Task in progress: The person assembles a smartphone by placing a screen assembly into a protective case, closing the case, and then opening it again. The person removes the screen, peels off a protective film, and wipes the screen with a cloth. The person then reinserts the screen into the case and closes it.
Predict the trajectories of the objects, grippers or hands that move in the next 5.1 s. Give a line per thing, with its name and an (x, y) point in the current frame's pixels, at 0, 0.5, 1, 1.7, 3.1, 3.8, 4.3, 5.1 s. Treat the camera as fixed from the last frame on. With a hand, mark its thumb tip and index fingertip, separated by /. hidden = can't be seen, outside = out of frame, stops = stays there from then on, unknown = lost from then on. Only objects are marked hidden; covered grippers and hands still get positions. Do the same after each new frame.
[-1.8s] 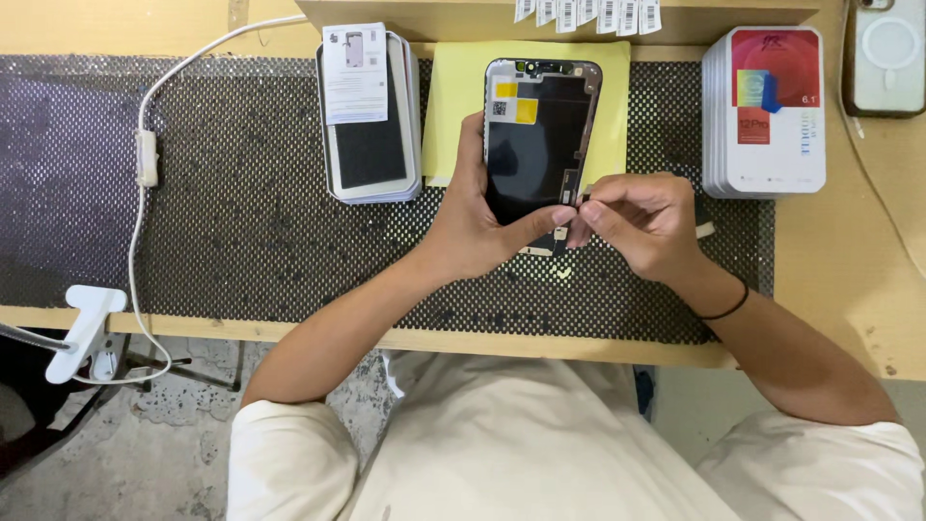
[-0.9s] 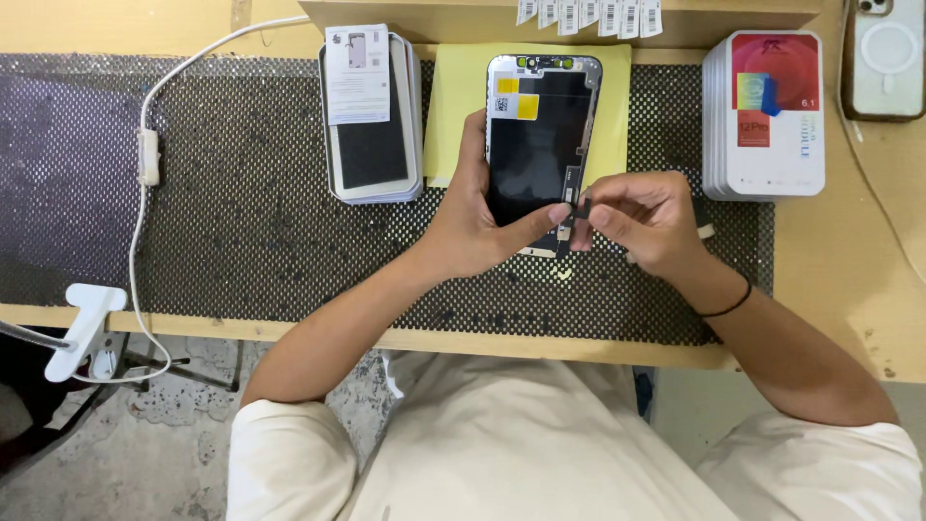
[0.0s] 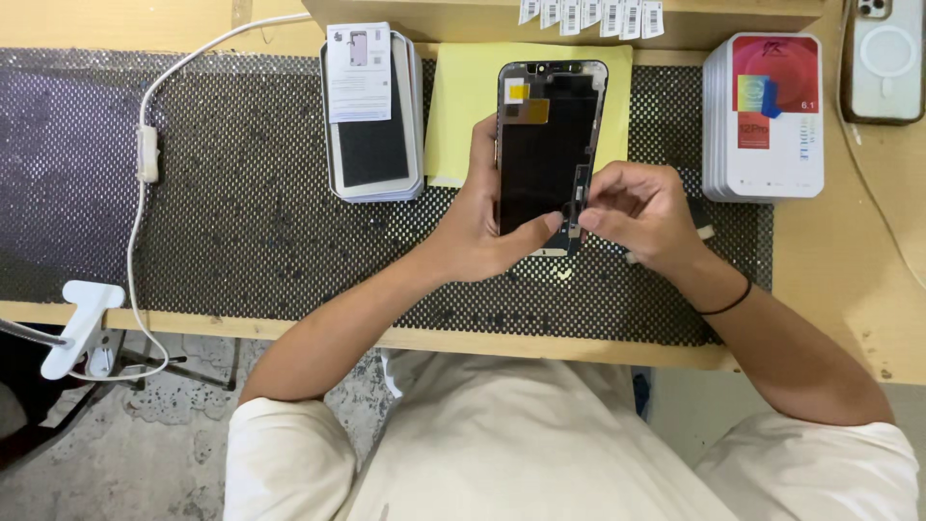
black phone screen assembly: (548, 151) (551, 154) (552, 155) (544, 148) (536, 142) (533, 141) (543, 151) (524, 138)
left hand: (558, 220)/(535, 119) (560, 211)/(539, 121) (563, 212)/(540, 125) (552, 199)/(529, 117) (549, 200)/(520, 114) (550, 191)/(516, 112) (547, 197)/(524, 134) (546, 190)/(497, 115)
right hand: (580, 214)/(582, 204) (578, 218)/(589, 208) (580, 220)/(592, 207) (584, 202)/(583, 199) (588, 193)/(580, 195) (575, 215)/(581, 212) (570, 195)/(578, 196) (564, 239)/(581, 230)

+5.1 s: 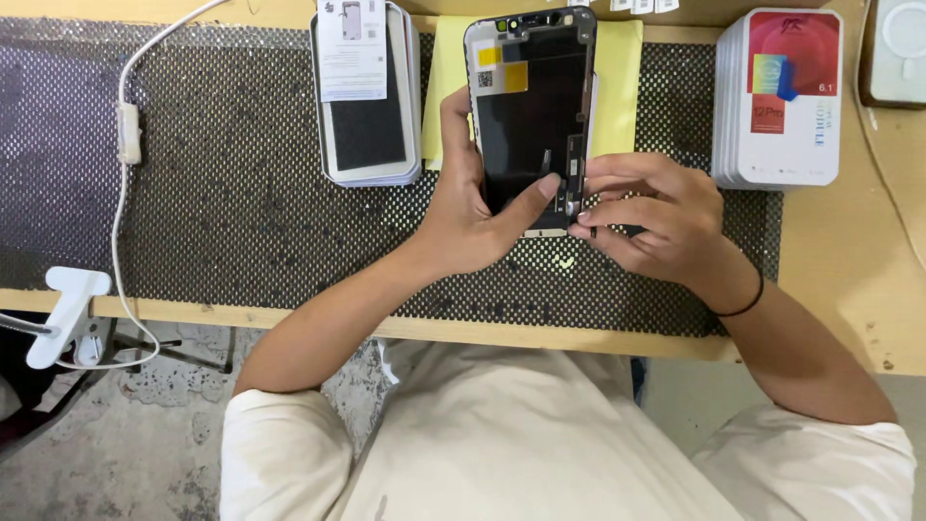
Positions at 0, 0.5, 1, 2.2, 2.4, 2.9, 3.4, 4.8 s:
black phone screen assembly: (530, 119) (538, 133) (541, 131) (541, 145) (543, 147) (546, 148) (546, 140) (544, 132)
left hand: (552, 176)/(501, 93) (560, 199)/(503, 102) (558, 196)/(498, 107) (553, 192)/(491, 104) (553, 196)/(492, 106) (555, 196)/(496, 110) (561, 195)/(510, 118) (553, 191)/(520, 111)
right hand: (569, 227)/(587, 218) (583, 249)/(597, 244) (584, 256)/(593, 248) (583, 265)/(596, 254) (587, 272)/(595, 254) (582, 252)/(627, 224) (584, 242)/(620, 196) (579, 205)/(616, 144)

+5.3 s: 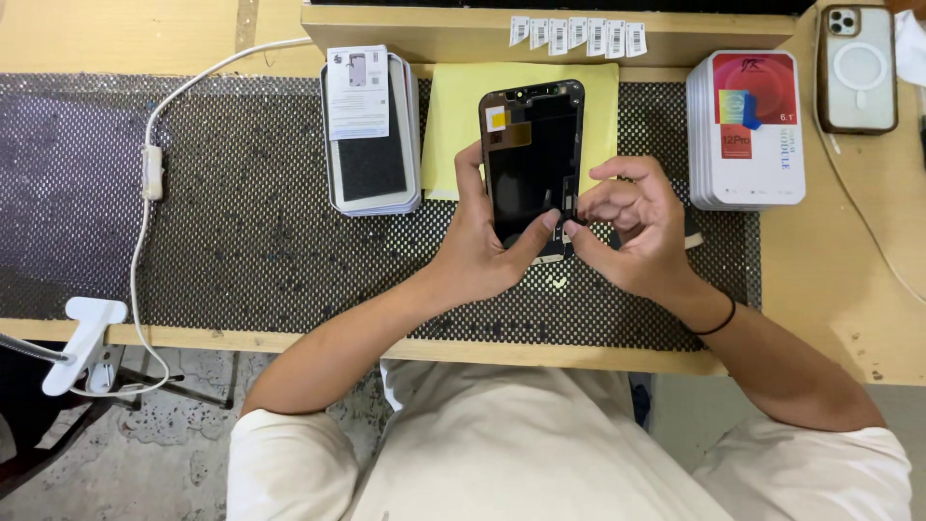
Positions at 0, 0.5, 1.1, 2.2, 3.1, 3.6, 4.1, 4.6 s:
left hand: (546, 216)/(512, 143) (556, 223)/(500, 133) (546, 217)/(492, 129) (546, 221)/(519, 143) (541, 205)/(519, 142) (541, 223)/(519, 147) (539, 221)/(517, 141) (547, 215)/(517, 138)
right hand: (568, 228)/(594, 173) (580, 221)/(605, 166) (591, 214)/(603, 168) (581, 213)/(590, 177) stops

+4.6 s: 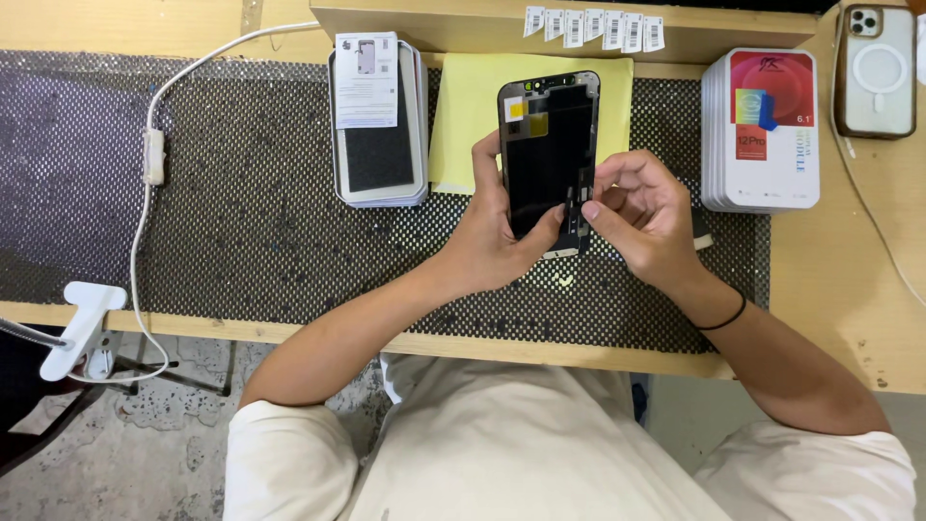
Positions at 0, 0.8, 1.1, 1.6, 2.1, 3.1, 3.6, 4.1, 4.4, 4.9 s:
black phone screen assembly: (550, 159) (535, 151) (535, 151) (548, 163) (555, 165) (544, 159) (550, 161) (551, 160) (557, 183) (598, 203)
left hand: (558, 212)/(531, 132) (561, 209)/(503, 125) (559, 209)/(507, 123) (567, 224)/(527, 124) (564, 211)/(541, 129) (554, 208)/(529, 136) (557, 217)/(533, 138) (556, 218)/(532, 138) (543, 179)/(543, 129) (532, 168)/(602, 196)
right hand: (591, 205)/(599, 174) (593, 215)/(597, 166) (591, 215)/(602, 169) (590, 220)/(588, 179) (587, 216)/(596, 175) (577, 220)/(588, 167) (582, 214)/(588, 171) (580, 214)/(587, 170) (631, 195)/(617, 146) (663, 160)/(662, 155)

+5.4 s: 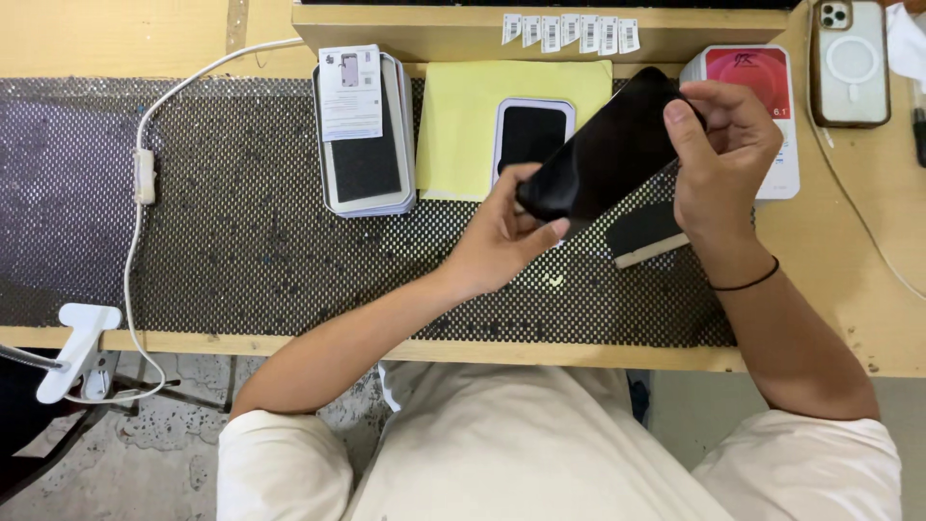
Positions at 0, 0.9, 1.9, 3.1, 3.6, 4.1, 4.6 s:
black phone screen assembly: (608, 151) (548, 90) (541, 96) (537, 96) stops
clear protective film: (608, 151) (581, 151) (601, 168) stops
left hand: (563, 228)/(554, 183) (535, 199)/(489, 166) (539, 202)/(507, 141) (537, 199)/(502, 141) stops
right hand: (672, 102)/(686, 90) (653, 180)/(654, 182) (676, 149)/(672, 147) (667, 152)/(667, 149) (668, 150)/(671, 154) (673, 152)/(674, 154) (667, 162)/(665, 165)

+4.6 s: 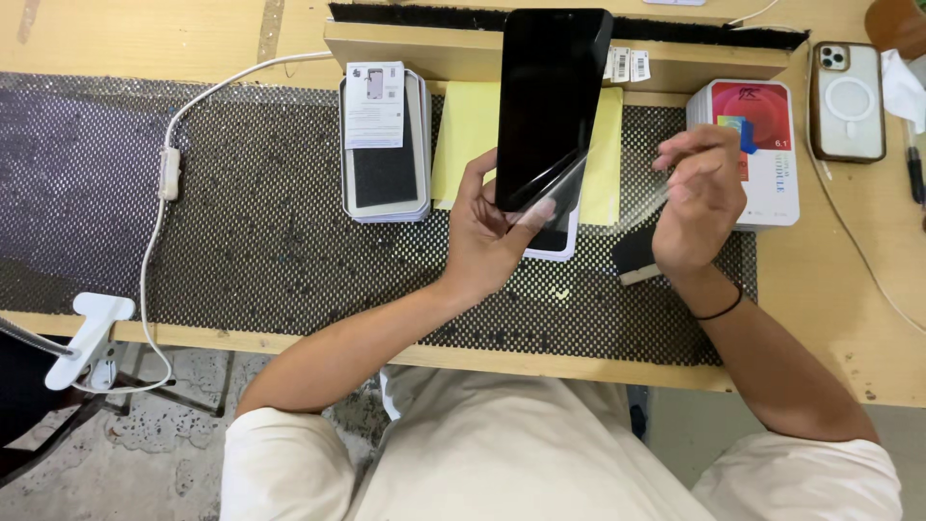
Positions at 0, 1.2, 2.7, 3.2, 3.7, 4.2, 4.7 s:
black phone screen assembly: (550, 111) (524, 107) (552, 106) (567, 115) (580, 133) (559, 121) (534, 94)
clear protective film: (608, 188) (523, 196) (555, 169) (568, 154) (585, 138) (562, 116) (534, 94)
left hand: (548, 207)/(515, 153) (518, 190)/(487, 136) (543, 205)/(509, 138) (553, 213)/(524, 147) (560, 224)/(539, 167) (548, 208)/(522, 154) (519, 183)/(500, 130)
right hand: (675, 183)/(672, 186) (429, 267)/(433, 256) (623, 129)/(626, 136) (632, 92)/(645, 100) (637, 57)/(643, 68) (673, 1)/(698, 26) (592, 200)/(529, 188)

